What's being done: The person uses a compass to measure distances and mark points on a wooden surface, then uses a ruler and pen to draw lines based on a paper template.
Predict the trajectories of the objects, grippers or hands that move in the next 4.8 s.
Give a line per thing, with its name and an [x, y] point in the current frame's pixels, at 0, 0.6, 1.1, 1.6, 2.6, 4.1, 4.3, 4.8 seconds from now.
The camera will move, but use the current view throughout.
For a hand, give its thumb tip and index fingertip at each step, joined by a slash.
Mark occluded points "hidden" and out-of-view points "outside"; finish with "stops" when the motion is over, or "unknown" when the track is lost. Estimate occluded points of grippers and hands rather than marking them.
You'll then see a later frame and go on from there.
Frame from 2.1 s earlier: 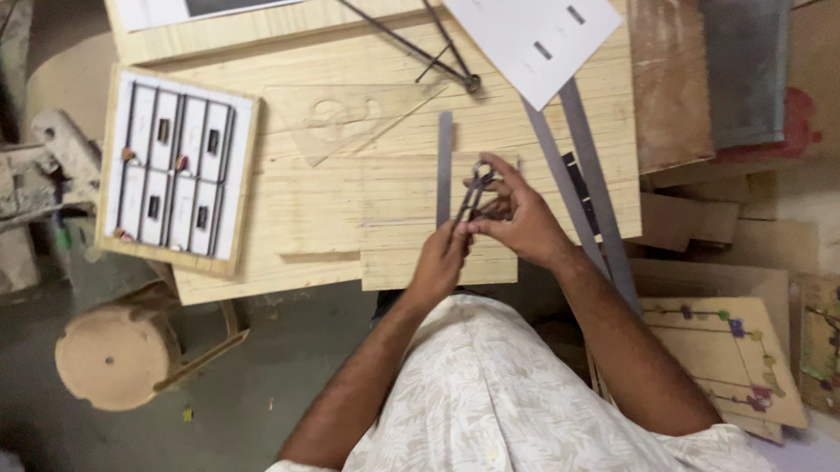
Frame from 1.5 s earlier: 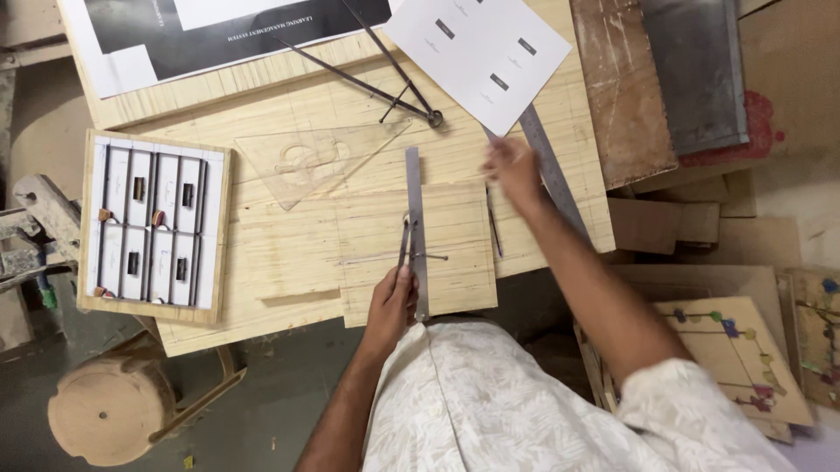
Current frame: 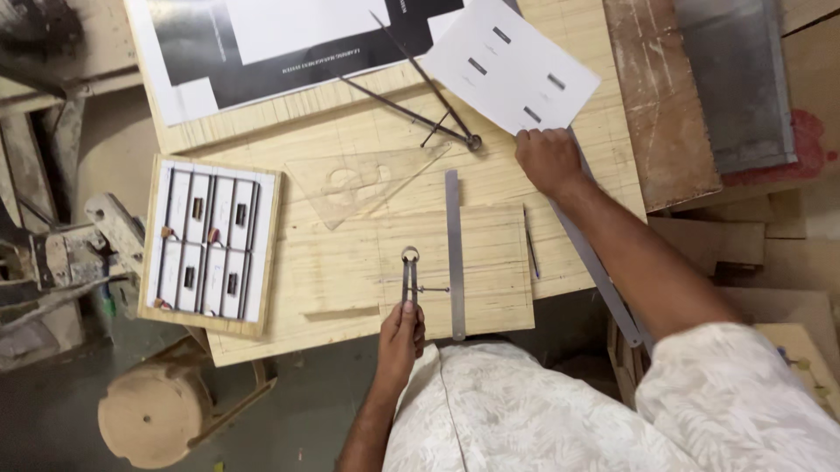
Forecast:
small metal spring compass: [409, 279] [377, 291] [377, 296] [372, 309] [352, 319] [441, 318] [440, 319] [437, 325]
white printed paper template: [509, 73] [429, 218] [414, 255] [371, 318] [398, 282] [388, 301] stops
left hand: [407, 302]/[420, 320] [388, 307]/[401, 312] [385, 315]/[399, 327] [382, 326]/[396, 336] [362, 340]/[377, 349] [437, 349]/[441, 325] stops
right hand: [526, 146]/[528, 146] [500, 271]/[509, 245] [497, 286]/[504, 259] [479, 319]/[479, 311] [494, 290]/[496, 286] [451, 311]/[430, 304] [448, 312]/[430, 305] [447, 327]/[422, 307]

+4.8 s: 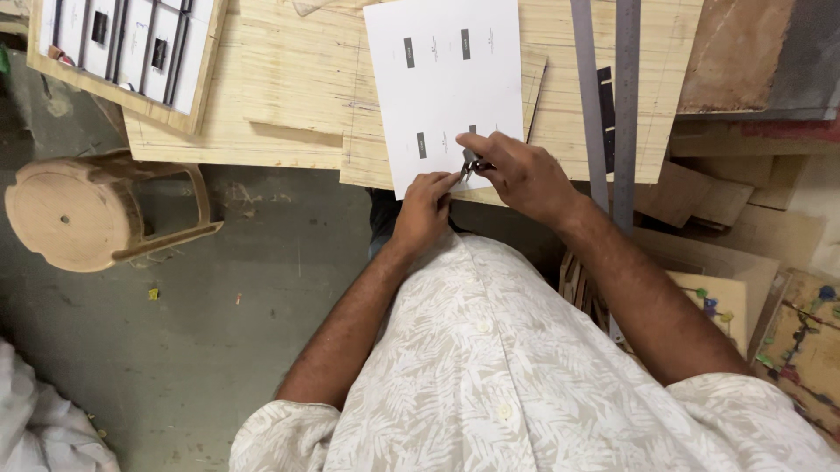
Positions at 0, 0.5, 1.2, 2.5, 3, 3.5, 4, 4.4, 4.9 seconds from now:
small metal spring compass: [470, 163] [470, 165] [472, 162] [549, 75] [538, 109] [520, 150] [519, 157] [508, 131] [501, 132]
white printed paper template: [446, 93] [443, 94] [444, 91] [434, 116] [416, 116] [410, 94] [408, 87] [374, 54] [379, 51]
pale wooden board with pen lines: [408, 111] [408, 111] [408, 111] [400, 108] [384, 96] [391, 65] [393, 56] [384, 66] [384, 66]
short steel ruler: hidden hidden hidden [466, 17] [470, 34] [504, 66] [501, 77] [490, 70] [490, 70]
clear plastic set square: [311, 5] [311, 5] [311, 5] [311, 5] outside outside outside stops
left hand: [448, 196]/[459, 172] [447, 200]/[460, 172] [438, 193]/[445, 165] [474, 208]/[475, 204] [434, 216]/[433, 202] [383, 191]/[362, 172] [372, 175]/[353, 164] [353, 155]/[344, 151] [355, 151]/[346, 151]
right hand: [478, 169]/[462, 133] [478, 172]/[461, 137] [472, 188]/[461, 146] [525, 70]/[533, 60] [518, 104]/[528, 99] [498, 152]/[509, 150] [491, 146]/[502, 146] [472, 117]/[478, 113] [470, 120]/[479, 114]

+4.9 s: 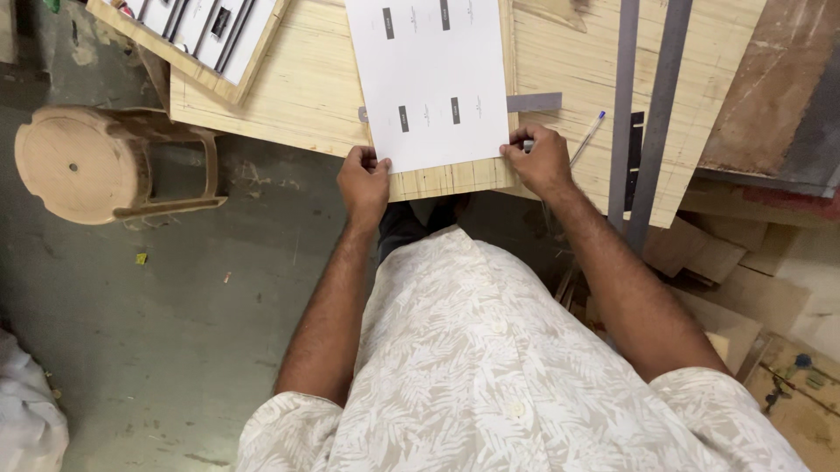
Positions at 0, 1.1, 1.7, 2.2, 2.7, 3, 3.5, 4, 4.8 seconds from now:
small metal spring compass: [532, 164] [536, 164] [536, 163] [537, 164] [536, 164] [535, 166] [532, 170] [538, 168] [511, 158]
left hand: [385, 158]/[376, 157] [386, 160]/[377, 157] [386, 160]/[378, 158] [386, 161]/[378, 158] [388, 161]/[378, 159] [387, 160]/[379, 159] [387, 160]/[378, 159] [388, 162]/[379, 161] [475, 202]/[495, 174]
right hand: [503, 147]/[513, 143] [508, 148]/[515, 147] [508, 149]/[515, 148] [508, 150]/[515, 148] [508, 150]/[516, 149] [509, 150]/[515, 148] [509, 149]/[517, 146] [514, 148]/[525, 156] [514, 155]/[501, 139]

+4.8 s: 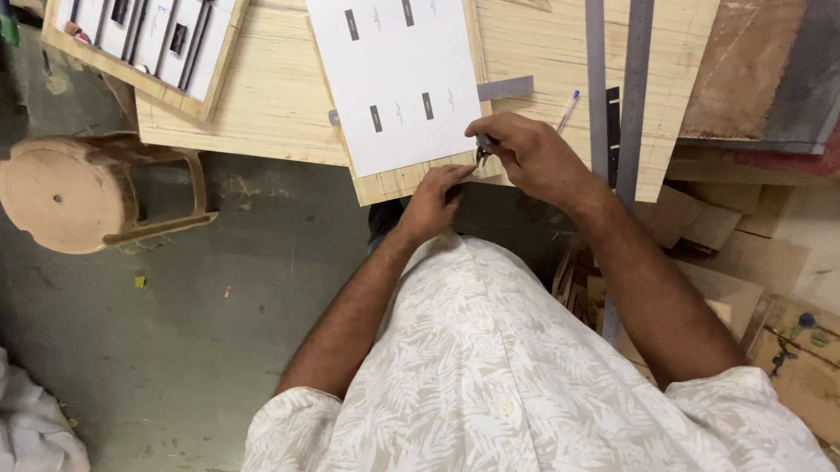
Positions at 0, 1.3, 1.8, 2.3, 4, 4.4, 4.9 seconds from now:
small metal spring compass: [483, 148] [550, 113] [469, 182] [480, 27] hidden [580, 44] [570, 34]
white printed paper template: [394, 62] [394, 62] [378, 71] [307, 73] [308, 63] stops
short steel ruler: [503, 89] [503, 89] [503, 89] [503, 89] [503, 89] [503, 89] [457, 115]
left hand: [457, 195]/[473, 165] [428, 173]/[431, 157] [347, 167]/[329, 160] [289, 177]/[272, 171] [339, 201]/[314, 186] [359, 196]/[339, 178] [392, 184]/[381, 167]
right hand: [486, 146]/[471, 130] [554, 109]/[561, 71] [470, 149]/[465, 149] [489, 20]/outside unknown

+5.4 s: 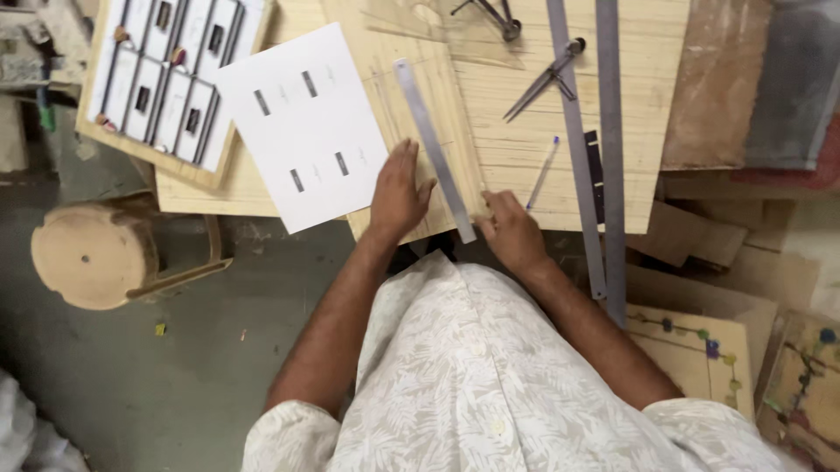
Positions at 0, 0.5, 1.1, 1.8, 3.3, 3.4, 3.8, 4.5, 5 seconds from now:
ballpoint pen with blue end: [542, 172] [526, 191] [488, 222] [459, 216] [470, 154] [464, 108] [431, 60] [465, 173] [478, 208]
left hand: [430, 178]/[414, 142] [440, 201]/[414, 110] [442, 200]/[415, 108] [442, 196]/[416, 96] [446, 203]/[420, 99] stops
right hand: [481, 217]/[489, 197] [509, 202]/[511, 200] [482, 221]/[485, 218] [470, 227]/[472, 221] [468, 173]/[473, 169] [465, 124]/[469, 117] [440, 70]/[436, 58] [475, 194]/[468, 182] [481, 229]/[476, 220]

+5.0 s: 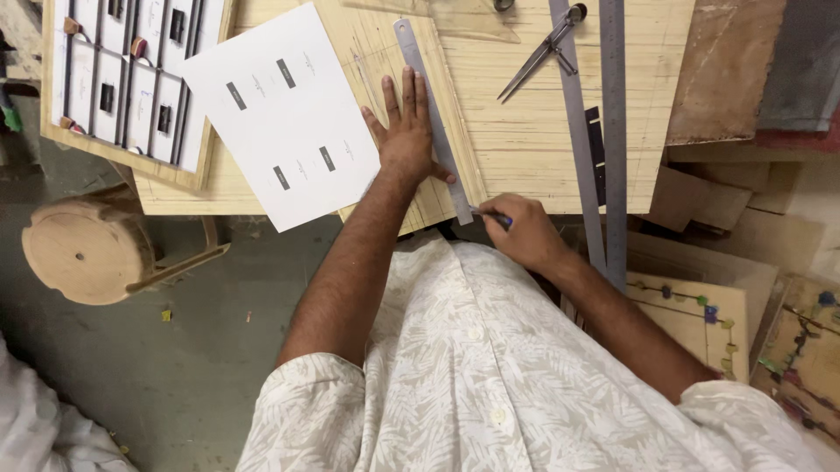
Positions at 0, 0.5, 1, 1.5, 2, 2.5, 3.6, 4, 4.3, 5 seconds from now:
short steel ruler: [434, 121] [424, 118] [454, 145] [519, 110] [480, 91] stops
ballpoint pen with blue end: [491, 215] [498, 134] [499, 198] [564, 165] [574, 204] [551, 228] [536, 187] [519, 189] [490, 156] [443, 135]
left hand: [448, 186]/[416, 76] [441, 187]/[411, 75] [461, 215]/[450, 166] [360, 256]/[357, 260] [339, 280]/[333, 287] [289, 338]/[290, 333] [316, 433]/[323, 405] [333, 457]/[340, 413] [314, 306]/[312, 300] [329, 214]/[320, 212]
right hand: [485, 218]/[478, 207] [483, 145]/[475, 129] [487, 234]/[487, 184] [544, 187]/[551, 160] [561, 204]/[563, 183] [540, 222]/[535, 218] [523, 191]/[526, 177] [500, 191]/[505, 177] [479, 184]/[491, 166] [452, 168]/[462, 156]

